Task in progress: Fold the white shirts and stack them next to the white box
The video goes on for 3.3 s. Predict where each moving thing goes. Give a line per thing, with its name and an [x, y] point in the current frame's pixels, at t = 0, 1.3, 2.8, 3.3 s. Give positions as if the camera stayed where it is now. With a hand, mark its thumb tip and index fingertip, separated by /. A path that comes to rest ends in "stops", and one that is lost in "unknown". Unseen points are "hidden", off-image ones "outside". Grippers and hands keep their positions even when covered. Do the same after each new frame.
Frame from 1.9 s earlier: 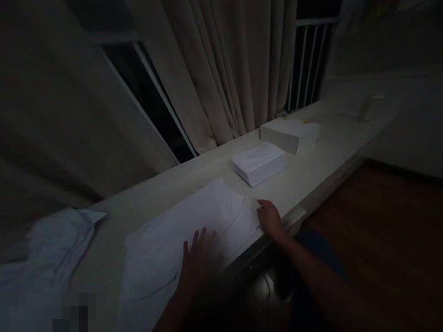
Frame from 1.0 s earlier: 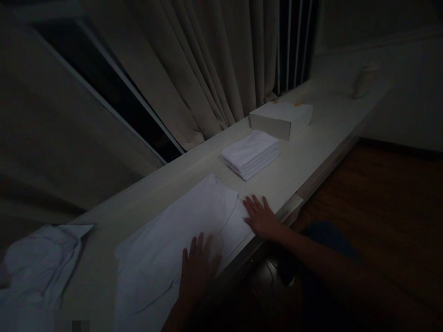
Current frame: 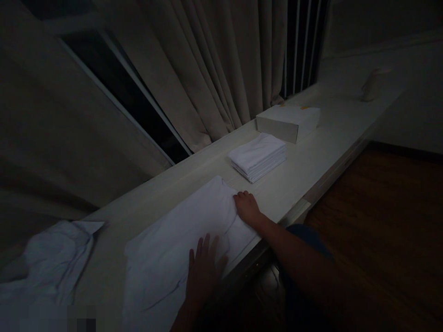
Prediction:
right hand: [239, 202]/[235, 200] [230, 192]/[231, 198] [234, 194]/[235, 195] [218, 213]/[225, 196]

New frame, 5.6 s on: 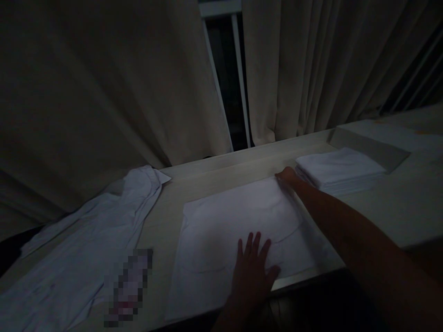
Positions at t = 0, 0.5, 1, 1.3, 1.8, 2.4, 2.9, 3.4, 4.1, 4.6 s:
white shirt: [239, 235] [239, 235] [240, 235] [239, 236] [237, 237] [239, 236] [238, 232] [237, 235] [236, 240] [239, 250]

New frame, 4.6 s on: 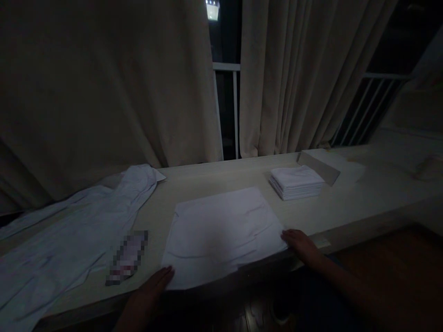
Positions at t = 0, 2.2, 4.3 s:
white shirt: [221, 231] [221, 246] [220, 222]
left hand: [153, 294]/[174, 273] [165, 259]/[168, 258] [190, 211]/[186, 211]
right hand: [292, 244]/[281, 238] [280, 234]/[276, 235] [266, 205]/[268, 213]

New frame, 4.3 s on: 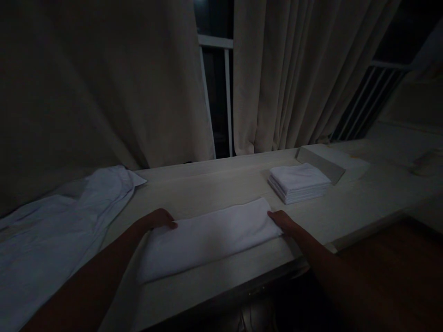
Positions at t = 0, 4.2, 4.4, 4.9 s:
left hand: [176, 226]/[171, 225] [154, 269]/[138, 270] [148, 272]/[137, 271] [149, 272]/[139, 271]
right hand: [268, 212]/[270, 221] [267, 218]/[269, 220] [268, 217]/[270, 222] [276, 223]/[279, 215]

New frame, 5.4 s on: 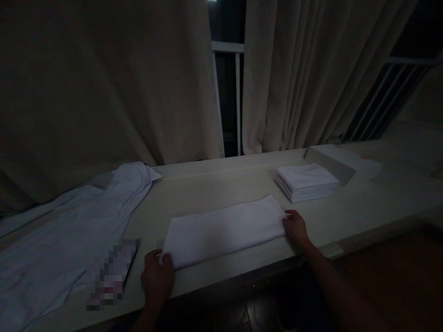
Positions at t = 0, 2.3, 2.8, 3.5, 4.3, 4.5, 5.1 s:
right hand: [285, 219]/[286, 212] [271, 200]/[274, 202] [246, 226]/[245, 215] [241, 260]/[240, 242] [282, 235]/[284, 226] [283, 234]/[286, 226] [266, 213]/[270, 205]

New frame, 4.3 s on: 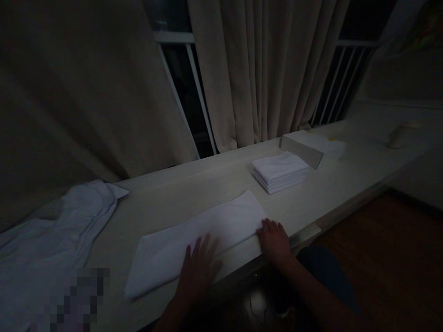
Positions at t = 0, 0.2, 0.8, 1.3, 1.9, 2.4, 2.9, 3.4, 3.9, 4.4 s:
white shirt: [202, 239] [203, 238] [201, 240] [203, 238] [204, 236] [203, 240] [195, 246] [197, 245] [200, 244] [190, 245]
right hand: [259, 231]/[262, 221] [260, 230]/[263, 220] [242, 211]/[247, 202] [242, 203]/[248, 195] [243, 205]/[248, 196] [242, 208]/[247, 198] [153, 292]/[150, 271] [129, 271]/[137, 254] [128, 267]/[135, 250] [145, 323]/[136, 291]

